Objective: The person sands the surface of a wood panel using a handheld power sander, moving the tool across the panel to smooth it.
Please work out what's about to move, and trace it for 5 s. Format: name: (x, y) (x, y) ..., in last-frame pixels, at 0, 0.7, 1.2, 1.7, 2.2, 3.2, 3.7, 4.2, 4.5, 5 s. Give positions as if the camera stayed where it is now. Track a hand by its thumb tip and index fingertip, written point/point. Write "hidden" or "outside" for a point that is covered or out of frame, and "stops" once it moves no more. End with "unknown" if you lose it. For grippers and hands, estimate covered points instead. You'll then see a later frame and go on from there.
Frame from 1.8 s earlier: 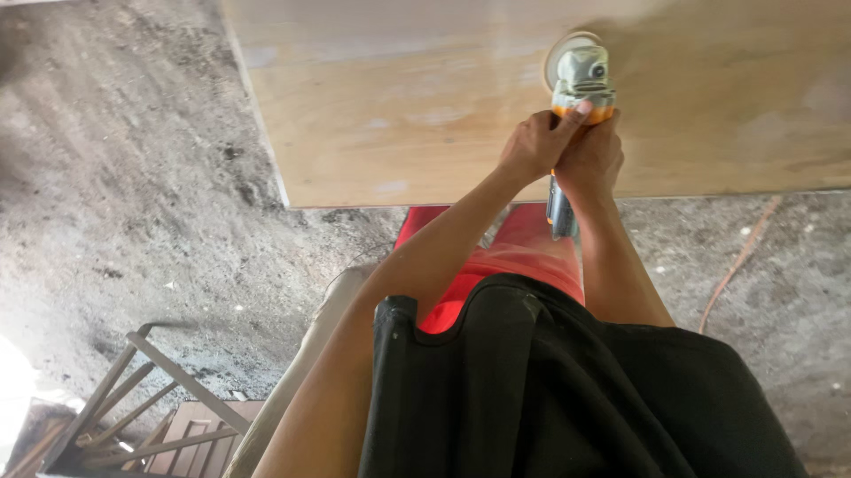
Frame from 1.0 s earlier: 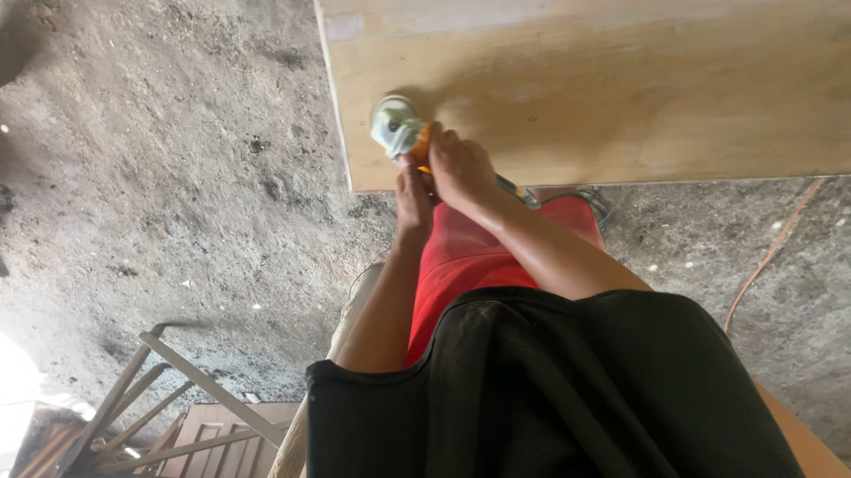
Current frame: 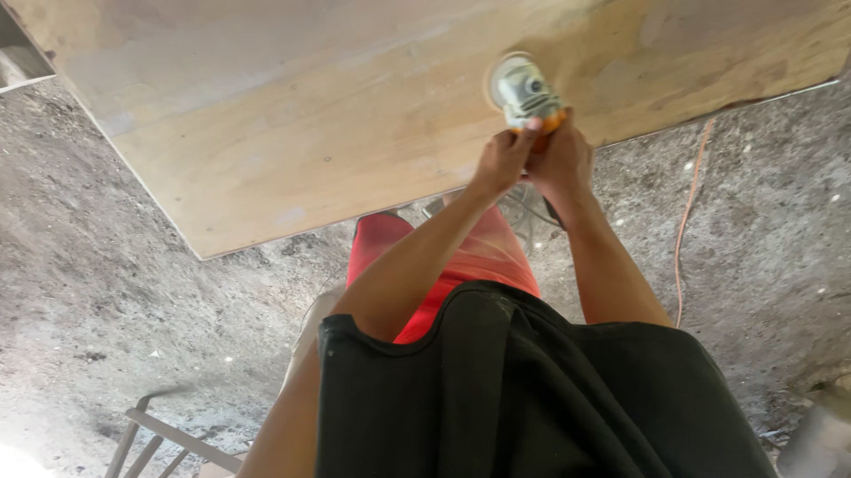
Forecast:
orange and silver power sander: (533, 109) (499, 115) (235, 172) (261, 209) (444, 178) (338, 175) (268, 212) (379, 182) (435, 153) (253, 204)
left hand: (532, 118)/(534, 142) (497, 129)/(487, 147) (228, 189)/(278, 186) (266, 233)/(306, 234) (445, 196)/(462, 194) (337, 190)/(357, 194) (276, 234)/(313, 241) (380, 199)/(401, 195) (440, 183)/(448, 158) (249, 225)/(288, 235)
right hand: (518, 145)/(554, 119) (472, 140)/(513, 127) (242, 197)/(260, 176) (285, 234)/(283, 209) (446, 212)/(469, 179) (344, 205)/(361, 179) (293, 227)/(289, 210) (386, 203)/(402, 178) (416, 178)/(447, 157) (279, 212)/(280, 194)

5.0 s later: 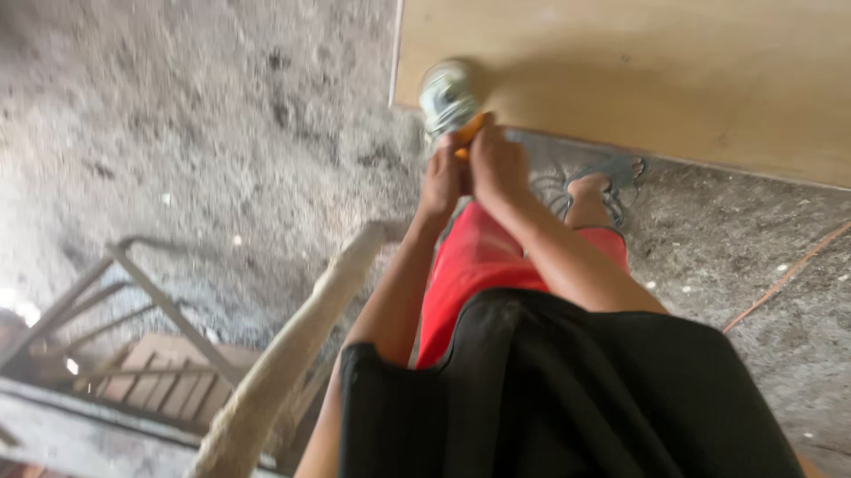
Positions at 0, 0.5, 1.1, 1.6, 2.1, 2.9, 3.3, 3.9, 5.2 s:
orange and silver power sander: (456, 116) (515, 130) (697, 187) (786, 216) outside (616, 129) (743, 184) outside (685, 195)
left hand: (442, 135)/(466, 163) (500, 148)/(523, 173) (698, 198)/(677, 209) (784, 226)/(742, 240) outside/(833, 238) (603, 143)/(602, 155) (740, 198)/(719, 212) outside/(827, 235) (671, 213)/(660, 219)
right hand: (477, 137)/(490, 119) (515, 164)/(546, 143) (679, 209)/(716, 204) (767, 234)/(805, 233) outside (625, 166)/(652, 150) (732, 214)/(779, 204) outside (694, 228)/(727, 213)

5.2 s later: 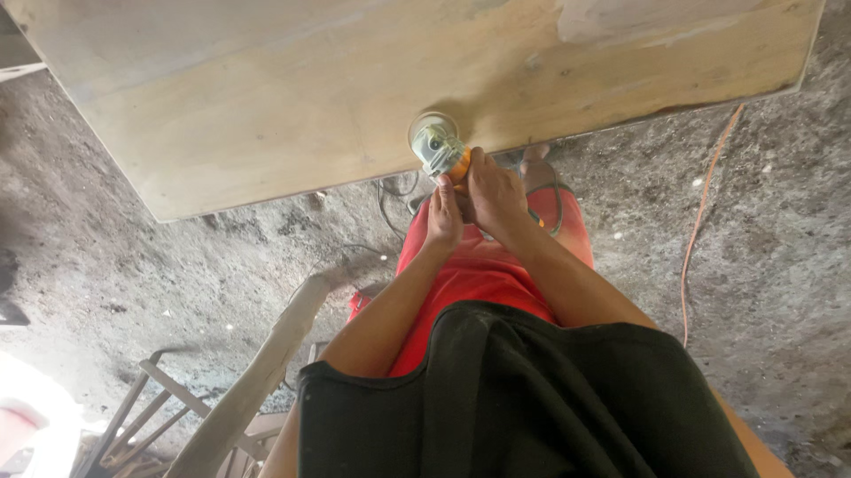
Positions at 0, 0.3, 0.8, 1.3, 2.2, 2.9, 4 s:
orange and silver power sander: (445, 158) (481, 162) (570, 143) (649, 128) (685, 109) (521, 108) (573, 113)
left hand: (442, 180)/(462, 183) (478, 185)/(502, 184) (566, 162)/(570, 153) (651, 140)/(641, 152) (690, 117)/(660, 130) (512, 120)/(512, 134) (567, 125)/(554, 134)
right hand: (457, 186)/(475, 162) (489, 188)/(512, 159) (562, 165)/(599, 150) (639, 149)/(673, 140) (667, 128)/(694, 124) (504, 144)/(541, 124) (545, 134)/(582, 122)

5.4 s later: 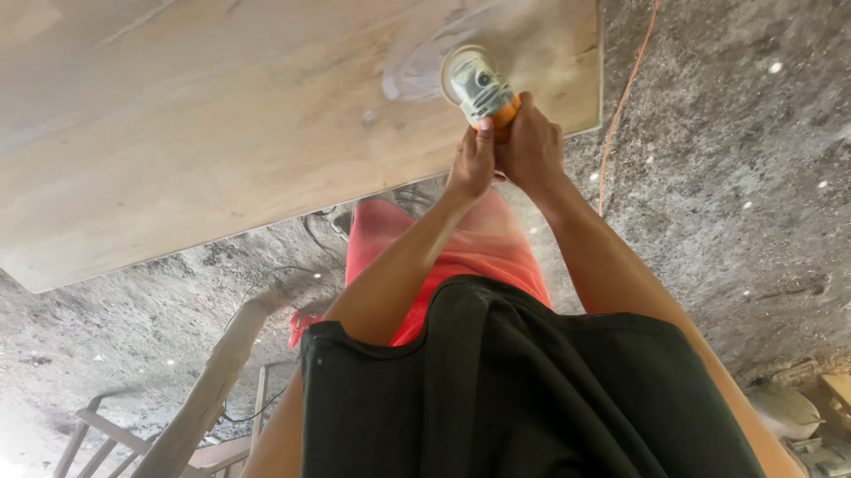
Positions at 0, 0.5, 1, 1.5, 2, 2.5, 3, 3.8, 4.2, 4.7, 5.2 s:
orange and silver power sander: (489, 102) (558, 87) (338, 140) (366, 145) (509, 90) (567, 80) (583, 79) (577, 64) (576, 27) (590, 24) (564, 12)
left hand: (482, 119)/(493, 115) (552, 95)/(531, 115) (334, 156)/(364, 148) (366, 161)/(395, 154) (505, 102)/(502, 109) (571, 83)/(550, 105) (585, 82)/(559, 102) (582, 66)/(561, 83) (575, 27)/(559, 49) (586, 21)/(563, 45) (558, 20)/(539, 54)
right hand: (479, 131)/(515, 114) (527, 106)/(561, 103) (356, 166)/(372, 141) (378, 163)/(392, 146) (500, 114)/(529, 104) (559, 99)/(583, 97) (569, 96)/(595, 93) (559, 83)/(591, 84) (558, 45)/(590, 47) (569, 43)/(600, 47) (544, 37)/(571, 45)

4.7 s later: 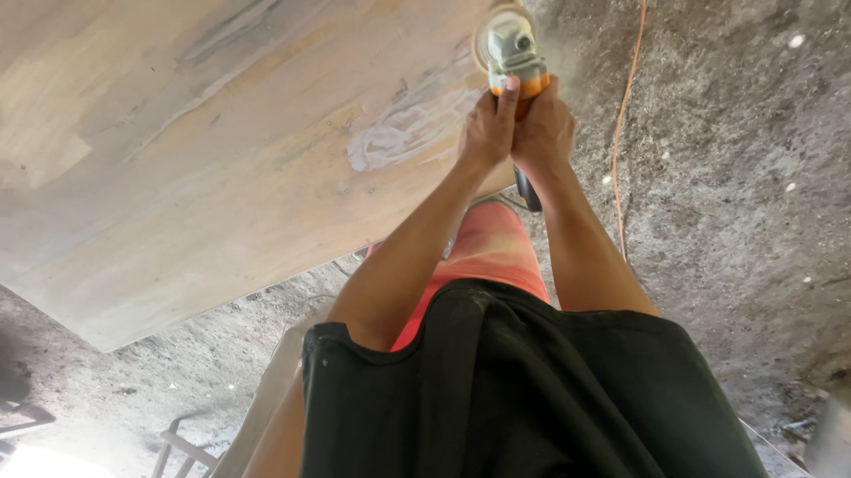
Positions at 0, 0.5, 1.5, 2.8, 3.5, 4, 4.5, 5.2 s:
orange and silver power sander: (519, 73) (487, 67) (240, 208) (446, 90) (519, 39) (298, 150) (176, 267) (221, 206)
left hand: (509, 76)/(502, 88) (477, 80)/(479, 101) (249, 226)/(285, 205) (440, 108)/(463, 103) (513, 47)/(513, 71) (293, 166)/(330, 163) (184, 280)/(226, 254) (213, 226)/(259, 193)
right hand: (496, 98)/(533, 94) (467, 98)/(500, 98) (250, 234)/(248, 212) (444, 121)/(472, 95) (494, 70)/(538, 49) (299, 188)/(324, 157) (193, 283)/(180, 267) (227, 227)/(241, 207)

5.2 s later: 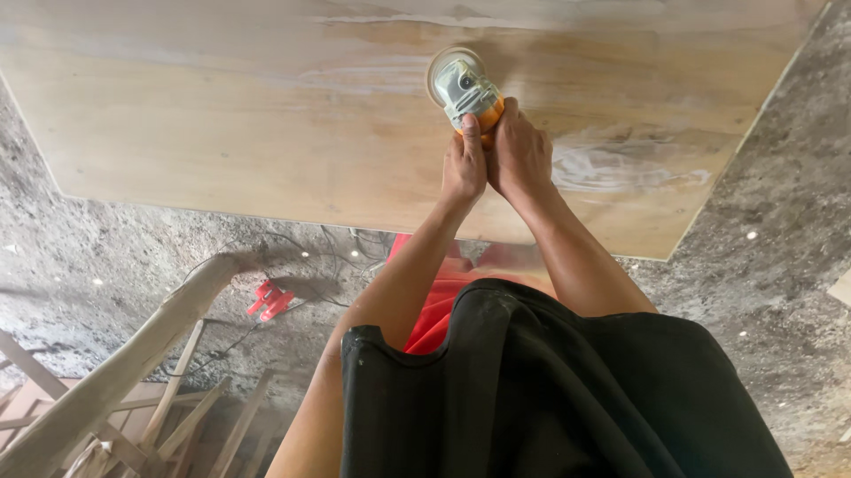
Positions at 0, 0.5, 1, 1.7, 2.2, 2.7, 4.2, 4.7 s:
orange and silver power sander: (475, 105) (580, 130) (672, 154) (747, 167) (538, 93) (361, 102) (698, 156) (773, 173)
left hand: (468, 117)/(488, 118) (579, 138)/(589, 138) (676, 162)/(653, 177) (754, 174)/(690, 185) (542, 103)/(531, 118) (359, 114)/(395, 118) (715, 167)/(673, 172) (790, 182)/(717, 192)
right hand: (472, 126)/(502, 121) (572, 153)/(601, 147) (661, 170)/(686, 173) (724, 171)/(746, 175) (527, 126)/(560, 113) (385, 126)/(399, 110) (689, 174)/(709, 177) (752, 179)/(767, 188)

